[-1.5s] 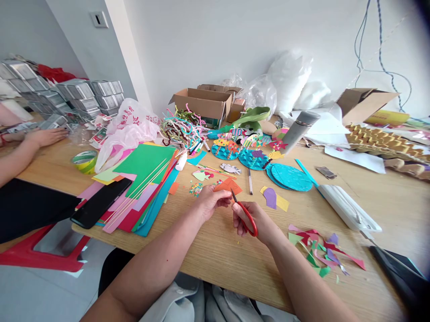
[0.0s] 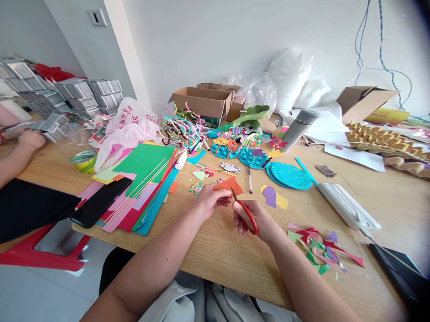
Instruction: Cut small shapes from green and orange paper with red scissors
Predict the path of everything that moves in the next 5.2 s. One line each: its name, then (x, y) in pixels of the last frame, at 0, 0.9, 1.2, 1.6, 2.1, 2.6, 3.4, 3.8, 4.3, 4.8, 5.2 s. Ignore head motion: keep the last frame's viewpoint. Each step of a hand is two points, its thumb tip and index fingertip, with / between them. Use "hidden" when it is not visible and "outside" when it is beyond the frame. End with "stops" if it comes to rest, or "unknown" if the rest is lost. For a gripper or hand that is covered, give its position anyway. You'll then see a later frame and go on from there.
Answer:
small orange paper piece: (230, 186) (230, 189) (230, 190) (231, 190) (234, 194) (234, 191) (235, 194) stops
right hand: (230, 204)/(237, 220) (231, 202)/(237, 220) (230, 202)/(237, 220) (236, 200)/(236, 220) (238, 197)/(236, 217) (237, 204)/(236, 220) (232, 214)/(235, 222) stops

